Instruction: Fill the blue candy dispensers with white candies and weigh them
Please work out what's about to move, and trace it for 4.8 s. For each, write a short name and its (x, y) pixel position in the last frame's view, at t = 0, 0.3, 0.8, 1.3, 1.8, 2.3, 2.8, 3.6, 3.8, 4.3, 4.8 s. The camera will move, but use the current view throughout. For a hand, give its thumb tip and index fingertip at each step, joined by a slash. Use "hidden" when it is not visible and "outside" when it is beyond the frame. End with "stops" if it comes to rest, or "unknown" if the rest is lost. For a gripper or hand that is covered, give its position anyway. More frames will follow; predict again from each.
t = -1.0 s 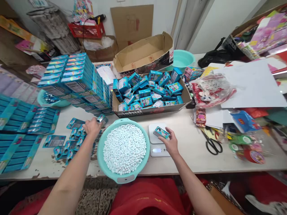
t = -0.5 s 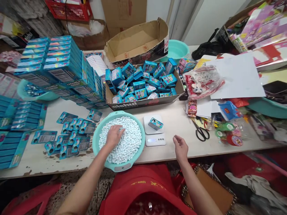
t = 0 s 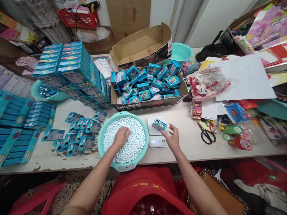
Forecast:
blue candy dispenser: (159, 125) (161, 125) (138, 139) (135, 135) (147, 128) (158, 123) stops
blue candy dispenser: hidden hidden hidden hidden hidden (127, 94) (127, 99) (148, 145) (145, 143) (132, 137) (130, 135)
left hand: (131, 132)/(131, 133) (129, 128)/(126, 134) (118, 118)/(120, 128) (122, 117)/(126, 127) (125, 118)/(125, 126) (128, 98)/(125, 94) (125, 100)/(118, 100) (125, 128)/(124, 128) (124, 124)/(126, 125) (115, 121)/(118, 124) (115, 119)/(117, 120)
right hand: (162, 131)/(168, 124) (158, 126)/(162, 121) (135, 142)/(137, 135) (132, 138)/(134, 131) (146, 131)/(148, 125) (161, 125)/(165, 118) (162, 127)/(163, 120) (144, 149)/(147, 143) (142, 143)/(145, 138) (130, 139)/(129, 133) (129, 138)/(128, 131)

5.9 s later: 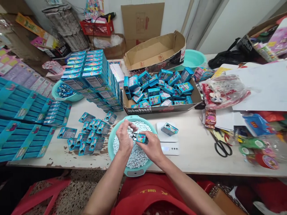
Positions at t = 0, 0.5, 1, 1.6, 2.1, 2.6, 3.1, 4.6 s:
blue candy dispenser: (140, 139) (139, 137) (142, 139) (151, 135) (140, 141) (140, 141) (140, 142) (196, 144)
left hand: (127, 119)/(131, 124) (128, 119)/(131, 124) (125, 119)/(130, 121) (138, 131)/(136, 134) (125, 123)/(128, 127) (128, 122)/(129, 127) (127, 122)/(128, 128) (161, 127)/(162, 121)
right hand: (137, 141)/(138, 133) (137, 139)/(138, 132) (140, 141)/(142, 132) (147, 139)/(150, 131) (137, 144)/(138, 137) (137, 143)/(138, 136) (137, 144)/(138, 137) (197, 143)/(202, 142)

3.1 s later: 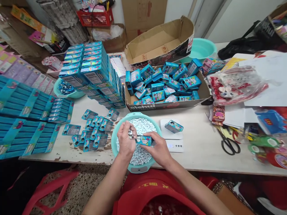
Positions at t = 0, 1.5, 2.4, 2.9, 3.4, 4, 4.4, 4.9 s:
blue candy dispenser: (174, 127) (176, 125) (158, 145) (178, 135) (178, 130) stops
blue candy dispenser: (144, 140) (202, 142) stops
left hand: (130, 121)/(131, 127) (165, 126)/(166, 119) (144, 127)/(148, 131) (146, 130)/(145, 127) (153, 128)/(153, 127) (165, 127)/(165, 125) (169, 127)/(172, 123) (174, 130)/(178, 127)
right hand: (141, 143)/(142, 136) (204, 142)/(209, 141) (159, 148)/(161, 142) (176, 140)/(180, 135) (178, 133)/(181, 128) (199, 160)/(198, 156) (200, 159)/(198, 156) (201, 157)/(199, 155)

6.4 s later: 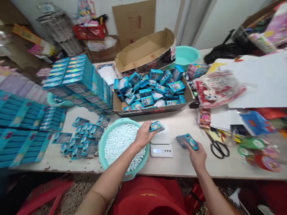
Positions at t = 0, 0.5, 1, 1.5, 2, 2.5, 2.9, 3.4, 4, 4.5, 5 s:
blue candy dispenser: (157, 127) (91, 148) stops
blue candy dispenser: (187, 142) (164, 134) (164, 133) (164, 133) (163, 131) (85, 164) (92, 158) (90, 155) stops
blue candy dispenser: hidden hidden hidden hidden hidden hidden (141, 83) (142, 84) (148, 134) (190, 148) (187, 145)
left hand: (153, 131)/(152, 125) (93, 150)/(85, 148) (103, 139)/(101, 137) (134, 135)/(134, 132) (136, 137)/(136, 130) (86, 167)/(85, 162) (92, 159)/(88, 159) (104, 157)/(101, 151) (127, 136)/(125, 133) (125, 134)/(124, 137) (115, 133)/(118, 134)
right hand: (185, 141)/(190, 140) (162, 136)/(167, 130) (187, 150)/(188, 147) (179, 147)/(180, 145) (162, 134)/(166, 130) (137, 125)/(140, 116) (141, 87)/(145, 81) (142, 82)/(144, 82) (151, 134)/(149, 131) (194, 145)/(197, 147) (183, 143)/(185, 139)

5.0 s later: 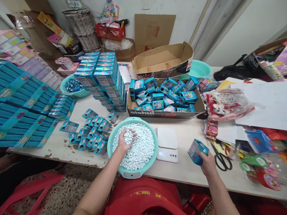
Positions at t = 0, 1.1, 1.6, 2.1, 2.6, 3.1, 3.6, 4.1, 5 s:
blue candy dispenser: (198, 152) (140, 143) (142, 141) (143, 142) (143, 140) (150, 142) (153, 141) (140, 145) (143, 144)
left hand: (127, 129)/(130, 131) (130, 122)/(132, 127) (132, 123)/(132, 125) (135, 122)/(135, 125) (134, 122)/(137, 126) (134, 123)/(136, 124) (139, 133)/(137, 137) (131, 129)/(132, 130) (135, 124)/(137, 132)
right hand: (194, 149)/(195, 145) (137, 145)/(139, 138) (138, 144)/(141, 137) (140, 144)/(142, 138) (139, 143)/(141, 136) (147, 145)/(151, 138) (150, 144)/(154, 139) (140, 148)/(140, 141) (142, 147)/(142, 141)

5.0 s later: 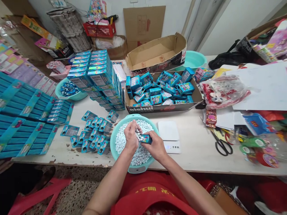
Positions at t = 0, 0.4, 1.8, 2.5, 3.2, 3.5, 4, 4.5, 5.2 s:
blue candy dispenser: (145, 139) (145, 137) (170, 128) stops
blue candy dispenser: hidden hidden hidden hidden (165, 127) (165, 136) (155, 136) (143, 139) (143, 136)
left hand: (134, 120)/(137, 128) (135, 121)/(137, 129) (137, 104)/(137, 101) unknown
right hand: (144, 142)/(144, 136) (144, 141)/(144, 135) (178, 130)/(183, 124) (165, 132)/(165, 128) (166, 123)/(153, 121) (163, 135)/(162, 131) (151, 137)/(154, 132) (140, 140)/(141, 135) (141, 138)/(142, 132)

